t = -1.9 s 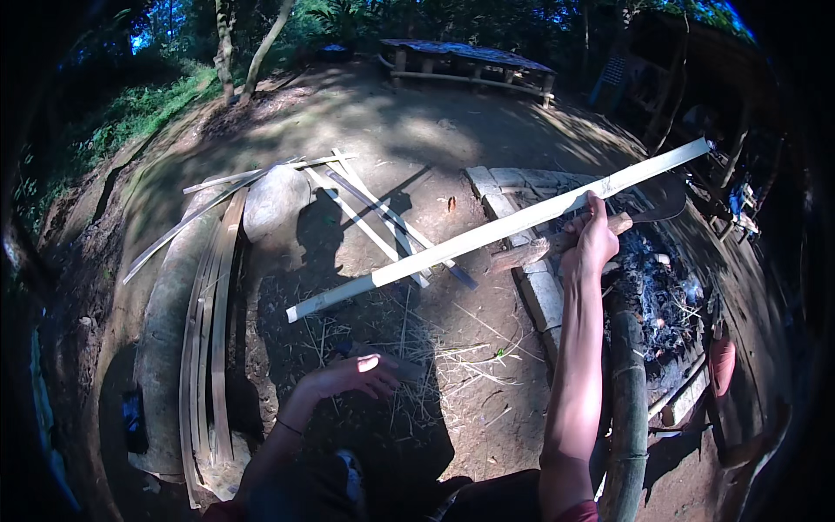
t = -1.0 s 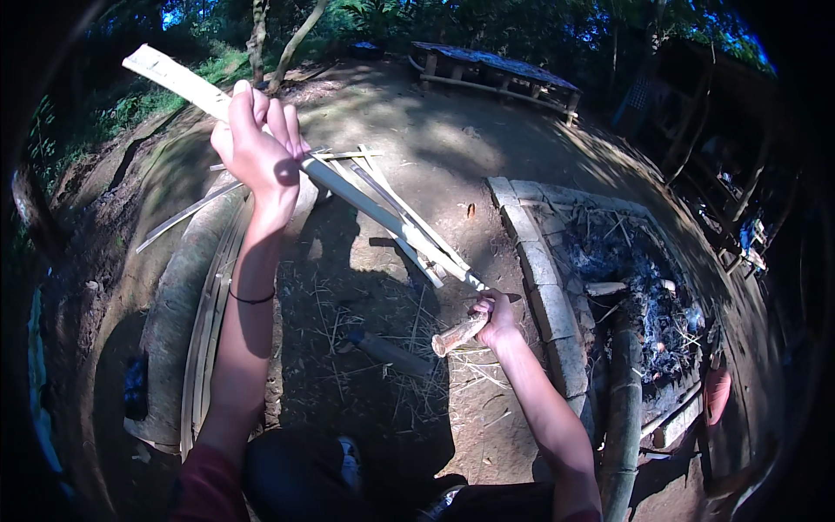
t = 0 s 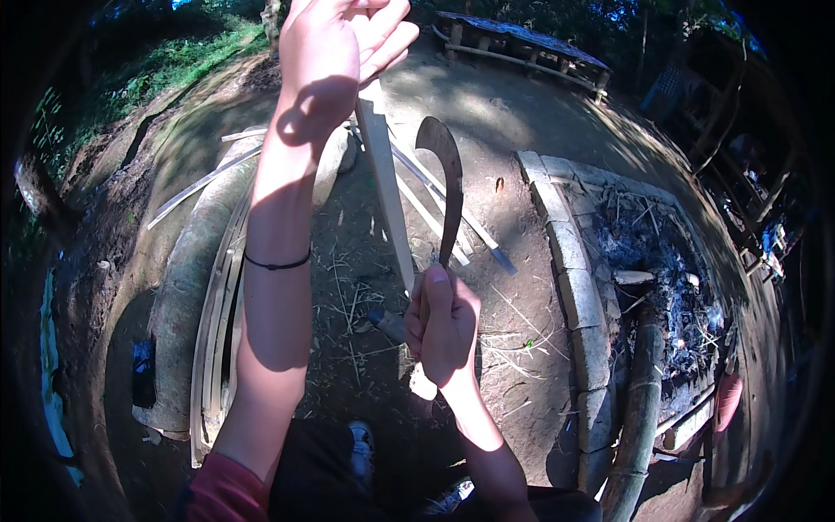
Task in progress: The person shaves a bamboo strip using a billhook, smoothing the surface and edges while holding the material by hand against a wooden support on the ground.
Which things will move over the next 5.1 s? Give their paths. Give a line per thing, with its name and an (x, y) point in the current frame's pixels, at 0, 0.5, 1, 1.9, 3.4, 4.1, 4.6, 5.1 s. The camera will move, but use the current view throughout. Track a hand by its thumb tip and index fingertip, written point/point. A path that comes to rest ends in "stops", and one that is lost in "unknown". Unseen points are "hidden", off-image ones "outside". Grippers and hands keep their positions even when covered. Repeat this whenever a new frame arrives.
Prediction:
long pale bamboo strip: (384, 170) (361, 172) (349, 166) (397, 165) (370, 171) (365, 174) (377, 171) (362, 170)
curved billhook with wooden handle: (445, 254) (399, 296) (398, 323) (381, 248) (381, 301) (399, 326) stops
left hand: outside outside outside/(286, 27) outside outside outside outside outside
right hand: (432, 267)/(421, 306) (391, 316)/(382, 345) (396, 335)/(390, 359) (378, 272)/(367, 311) (377, 324)/(366, 352) (396, 340)/(384, 363) stops

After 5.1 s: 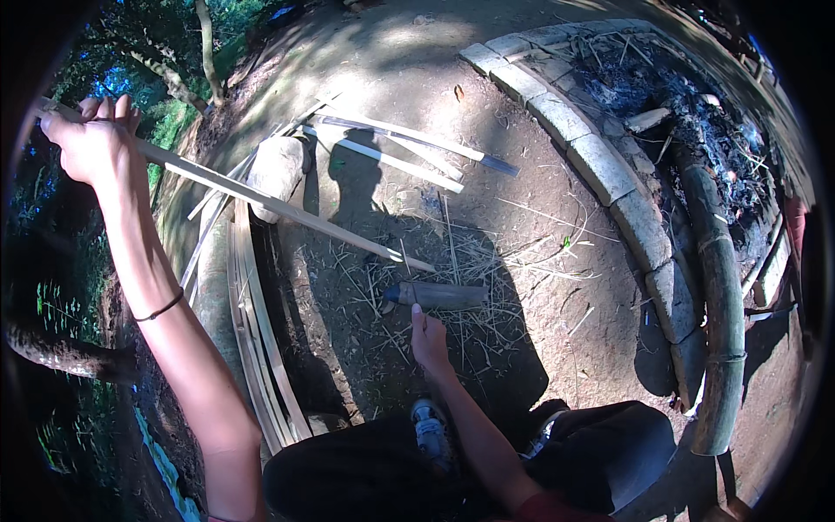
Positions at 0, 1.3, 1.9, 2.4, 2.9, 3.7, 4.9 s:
long pale bamboo strip: (241, 192) (253, 175) (305, 210) (256, 240) (250, 250) stops
curved billhook with wooden handle: (414, 292) (411, 289) (416, 290) (387, 323) (377, 324) (382, 325) (385, 317)
right hand: (413, 305)/(417, 331) (416, 305)/(420, 328) (420, 305)/(425, 332) (393, 338)/(401, 367) (383, 343)/(394, 370) (388, 340)/(397, 368) (394, 329)/(404, 355)

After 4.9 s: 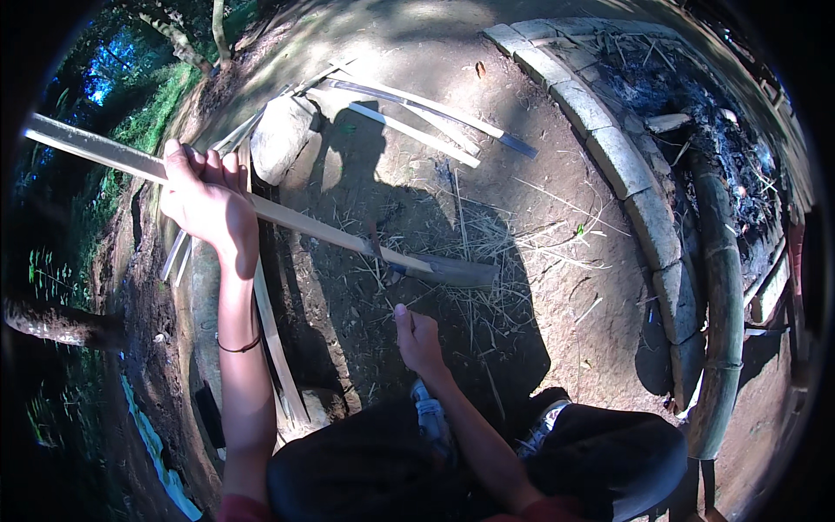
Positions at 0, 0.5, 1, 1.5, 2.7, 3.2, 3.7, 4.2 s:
curved billhook with wooden handle: (393, 294) (418, 297) (411, 306) (414, 311) (419, 304) (407, 306) (421, 302) (413, 302)
left hand: (168, 145)/(196, 169) (169, 147)/(198, 173) (171, 138)/(201, 159) (173, 135)/(199, 164) (167, 139)/(190, 152) (168, 135)/(193, 157) (177, 130)/(200, 150) (173, 128)/(199, 146)
right hand: (403, 308)/(409, 335) (424, 308)/(430, 336) (416, 315)/(420, 345) (421, 331)/(427, 359) (427, 312)/(428, 340) (417, 316)/(417, 348) (425, 314)/(428, 343) (421, 319)/(423, 349)

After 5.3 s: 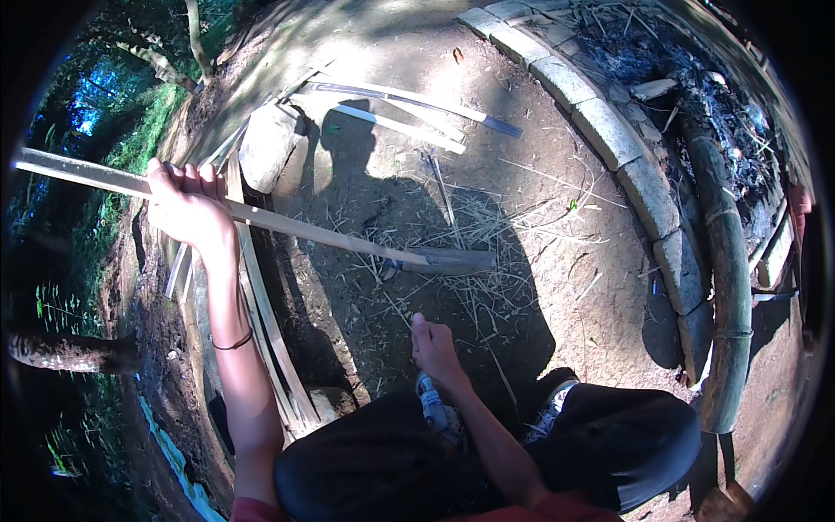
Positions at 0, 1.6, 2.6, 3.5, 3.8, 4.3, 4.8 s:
curved billhook with wooden handle: (411, 305) (442, 289) (421, 306) (429, 305) (417, 311) (428, 313) (429, 313)
right hand: (420, 315)/(422, 348) (438, 306)/(432, 342) (426, 322)/(430, 351) (437, 317)/(435, 347) (432, 319)/(429, 352) (436, 323)/(436, 354) (436, 326)/(437, 354)

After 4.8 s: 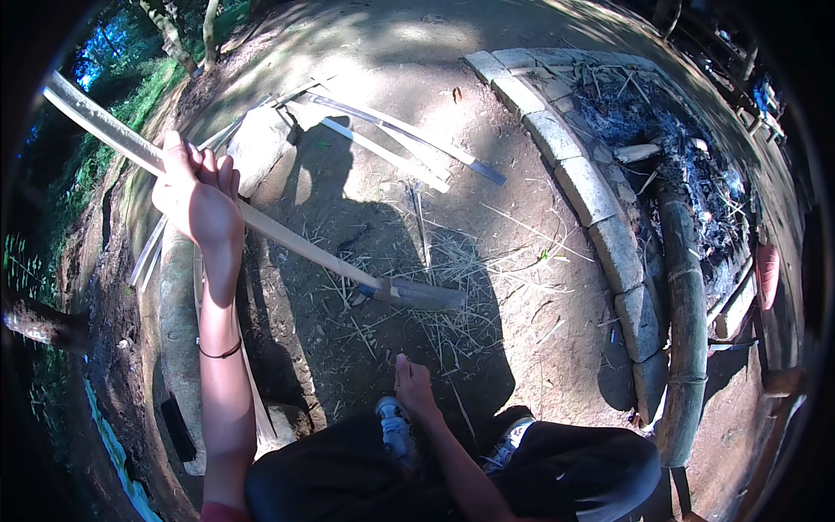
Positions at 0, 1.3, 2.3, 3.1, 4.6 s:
long pale bamboo strip: (250, 217) (252, 225) (248, 226) (193, 152) (246, 228)
curved billhook with wooden handle: (395, 343) (400, 340) (424, 330) (415, 332) (400, 342)
left hand: (169, 136)/(190, 161) (172, 140)/(196, 173) (166, 141)/(190, 170) (185, 127)/(217, 170) (163, 139)/(190, 168)
right hand: (401, 356)/(400, 383) (411, 344)/(408, 374) (424, 340)/(409, 371) (417, 343)/(407, 374) (403, 353)/(408, 381)

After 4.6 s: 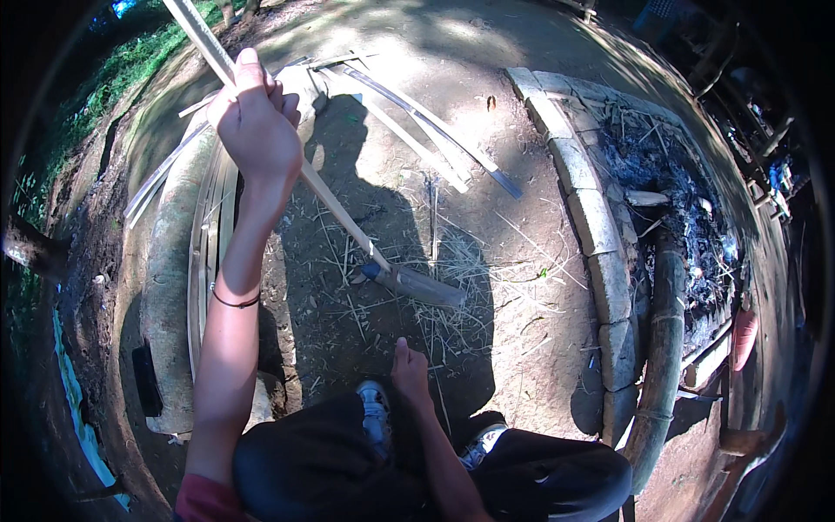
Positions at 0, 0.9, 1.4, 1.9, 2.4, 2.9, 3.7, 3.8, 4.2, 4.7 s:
long pale bamboo strip: (308, 172) (302, 167) (293, 160) (285, 187) (261, 212) (279, 207) (352, 190) stops
curved billhook with wooden handle: (399, 328) (396, 331) (401, 325) (387, 308) (386, 303) (407, 308) (437, 316) (441, 318) (429, 324) (419, 318)
left hand: (246, 50)/(264, 91) (241, 48)/(258, 89) (236, 53)/(251, 83) (201, 76)/(216, 100) (124, 99)/(132, 130) (147, 98)/(158, 124) (279, 83)/(293, 124) (283, 84)/(297, 126) (285, 84)/(291, 138) (285, 88)/(293, 133)
right hand: (402, 339)/(399, 367) (398, 346)/(395, 373) (402, 339)/(396, 367) (388, 323)/(386, 349) (388, 317)/(390, 345) (407, 320)/(404, 345) (432, 328)/(431, 350) (433, 331)/(430, 351) (430, 338)/(429, 359) (420, 331)/(419, 353)

